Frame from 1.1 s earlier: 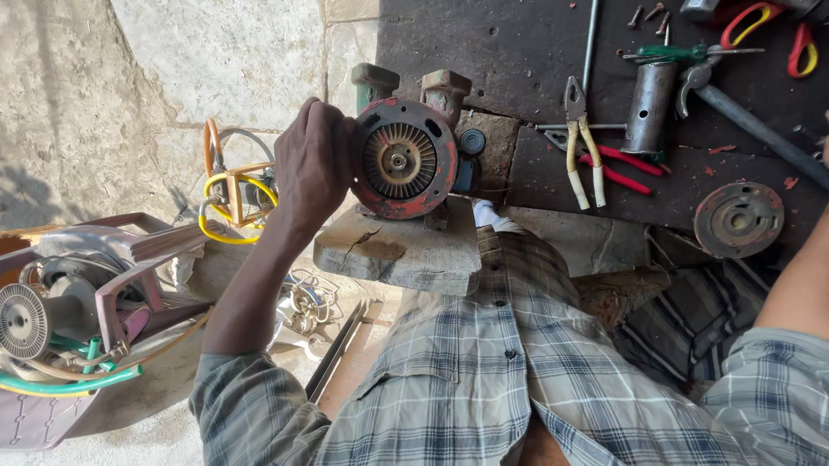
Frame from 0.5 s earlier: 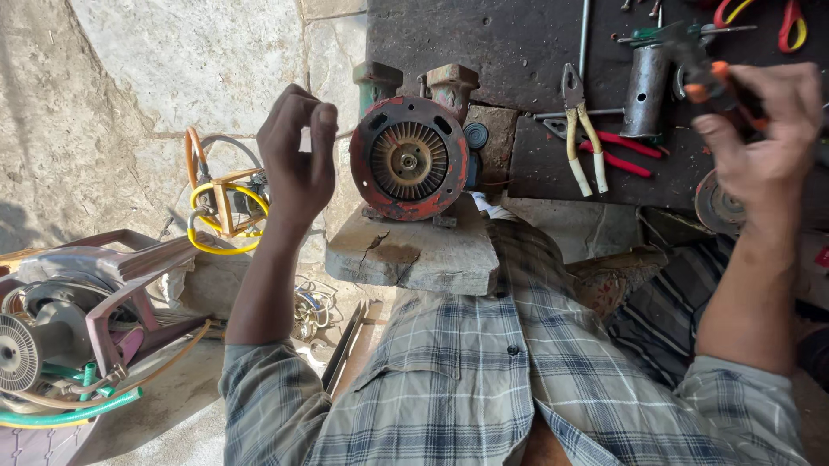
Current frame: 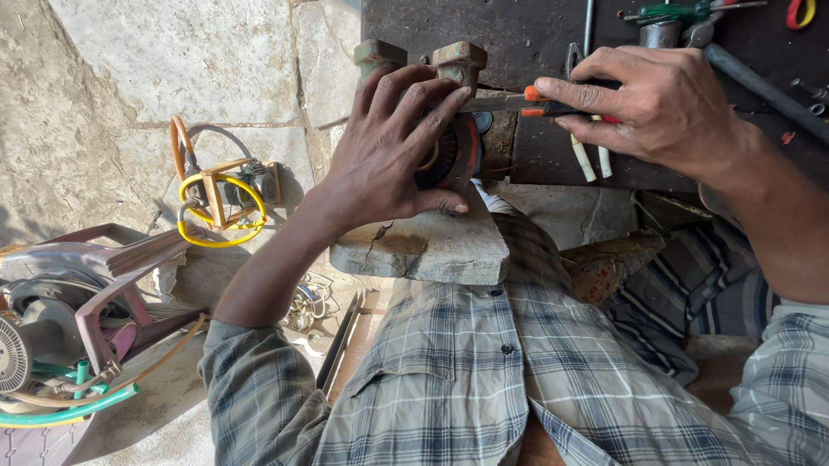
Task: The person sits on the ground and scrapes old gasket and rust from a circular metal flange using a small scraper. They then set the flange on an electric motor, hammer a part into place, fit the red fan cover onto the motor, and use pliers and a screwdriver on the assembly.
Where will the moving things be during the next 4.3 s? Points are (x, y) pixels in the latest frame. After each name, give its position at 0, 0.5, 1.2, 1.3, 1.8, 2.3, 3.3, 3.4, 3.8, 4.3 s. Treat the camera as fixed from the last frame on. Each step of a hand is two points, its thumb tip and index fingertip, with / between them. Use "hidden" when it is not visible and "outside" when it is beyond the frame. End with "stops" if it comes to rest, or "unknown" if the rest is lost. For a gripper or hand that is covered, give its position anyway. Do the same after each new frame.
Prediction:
orange and black handled scraper: (547, 104) (545, 118) (552, 117) (531, 116) (669, 62) (670, 67) (675, 79) (672, 71) (660, 99) (658, 131)
left hand: (467, 221)/(465, 86) (463, 209)/(467, 105) (467, 214)/(467, 89) (468, 215)/(465, 88) (466, 214)/(480, 103) (462, 207)/(478, 115) (456, 200)/(477, 103) (455, 202)/(473, 100) (459, 198)/(473, 104) (463, 200)/(479, 112)
right hand: (567, 128)/(539, 89) (574, 139)/(540, 103) (557, 130)/(544, 103) (535, 128)/(526, 105) (497, 118)/(518, 98) (506, 134)/(529, 112) (503, 134)/(532, 113) (505, 133)/(533, 111) (499, 148)/(532, 132) (500, 169)/(537, 159)

